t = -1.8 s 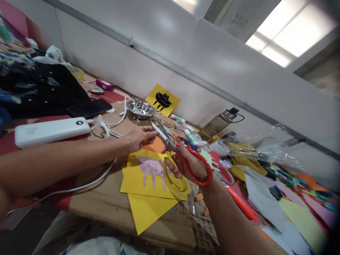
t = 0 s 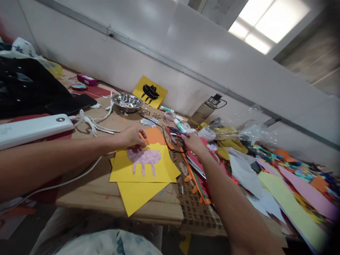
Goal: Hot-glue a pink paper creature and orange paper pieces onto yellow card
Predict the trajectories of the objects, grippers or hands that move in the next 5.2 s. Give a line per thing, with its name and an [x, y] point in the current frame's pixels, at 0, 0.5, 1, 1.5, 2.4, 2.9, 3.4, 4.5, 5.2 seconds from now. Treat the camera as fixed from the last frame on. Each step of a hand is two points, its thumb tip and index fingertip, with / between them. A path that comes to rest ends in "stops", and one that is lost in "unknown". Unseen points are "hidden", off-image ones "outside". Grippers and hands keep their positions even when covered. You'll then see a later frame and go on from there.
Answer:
blue hot glue gun: [178, 133] [186, 127] [182, 124] [175, 133] [164, 137] stops
left hand: [148, 146]/[146, 139] [149, 148]/[145, 146] [148, 149]/[146, 147] [143, 147]/[145, 152] [141, 149]/[143, 153] stops
right hand: [182, 135]/[183, 138] [184, 127]/[184, 128] [177, 135]/[181, 129] [173, 141]/[172, 133] [169, 147]/[166, 139] [169, 147]/[166, 140] [168, 147]/[166, 142] stops

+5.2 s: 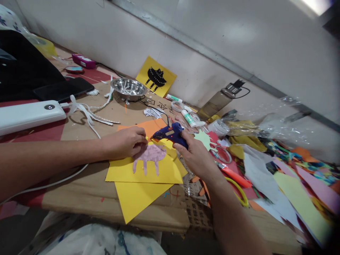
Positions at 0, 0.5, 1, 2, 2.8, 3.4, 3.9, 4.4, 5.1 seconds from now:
blue hot glue gun: [171, 132] [170, 132] [170, 131] [170, 134] [171, 134] [171, 134] [172, 134] [185, 127] [202, 118]
right hand: [175, 143]/[173, 138] [174, 142]/[170, 127] [173, 142]/[170, 128] [174, 145]/[173, 141] stops

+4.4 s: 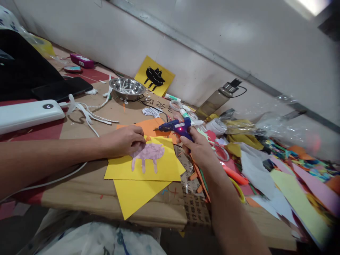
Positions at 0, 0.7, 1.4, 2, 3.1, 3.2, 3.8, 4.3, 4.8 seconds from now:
blue hot glue gun: [182, 126] [200, 117] [174, 129] [171, 131] [169, 132] stops

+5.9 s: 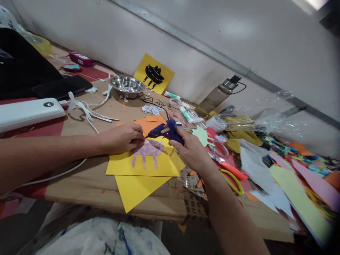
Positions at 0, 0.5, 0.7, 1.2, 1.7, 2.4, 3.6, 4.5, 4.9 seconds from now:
right hand: [171, 140]/[169, 136] [171, 140]/[169, 136] [171, 140]/[169, 135] [172, 140]/[169, 135] [171, 140]/[169, 136] [171, 140]/[169, 134] [173, 137]/[171, 130] stops

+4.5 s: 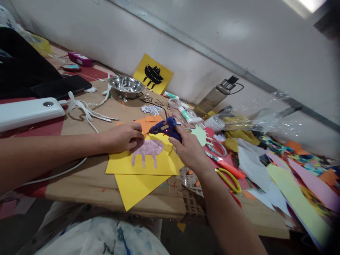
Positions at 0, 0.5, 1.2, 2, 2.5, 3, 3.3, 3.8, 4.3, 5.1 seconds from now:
blue hot glue gun: [167, 127] [168, 128] [181, 122] [189, 118] [183, 117] [174, 113] [177, 114] stops
small pink paper piece: [144, 137] [144, 137] [144, 137] [143, 136] [143, 135] [142, 135] [143, 133] [142, 129] [146, 130] [152, 124]
left hand: [138, 140]/[145, 141] [139, 140]/[144, 142] [140, 139]/[144, 143] [137, 139]/[144, 141] [139, 139]/[143, 140] [139, 139]/[142, 140] [139, 138]/[141, 138] [139, 130]/[140, 133] [143, 132]/[144, 133] [152, 120]/[147, 126]

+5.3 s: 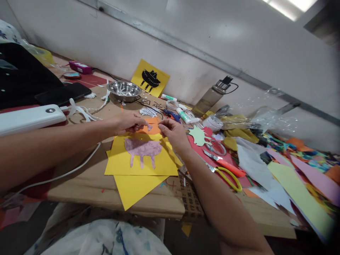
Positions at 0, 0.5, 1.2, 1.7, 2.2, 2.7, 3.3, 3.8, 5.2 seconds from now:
small pink paper piece: [149, 127] [149, 131] [149, 135] [147, 136] [147, 138] [147, 138] [147, 138] [146, 138] [146, 140]
left hand: [149, 124]/[141, 128] [148, 129]/[141, 131] [147, 132]/[144, 135] [146, 133]/[144, 136] [147, 136]/[145, 139] [148, 137]/[145, 139] [147, 137]/[145, 139] stops
right hand: [158, 125]/[158, 126] [152, 131]/[152, 134] [152, 135]/[152, 137] [155, 132]/[156, 131] [152, 138]/[156, 131] [152, 138]/[156, 132] [152, 138]/[155, 132] [151, 139]/[155, 132] [147, 140]/[152, 133]

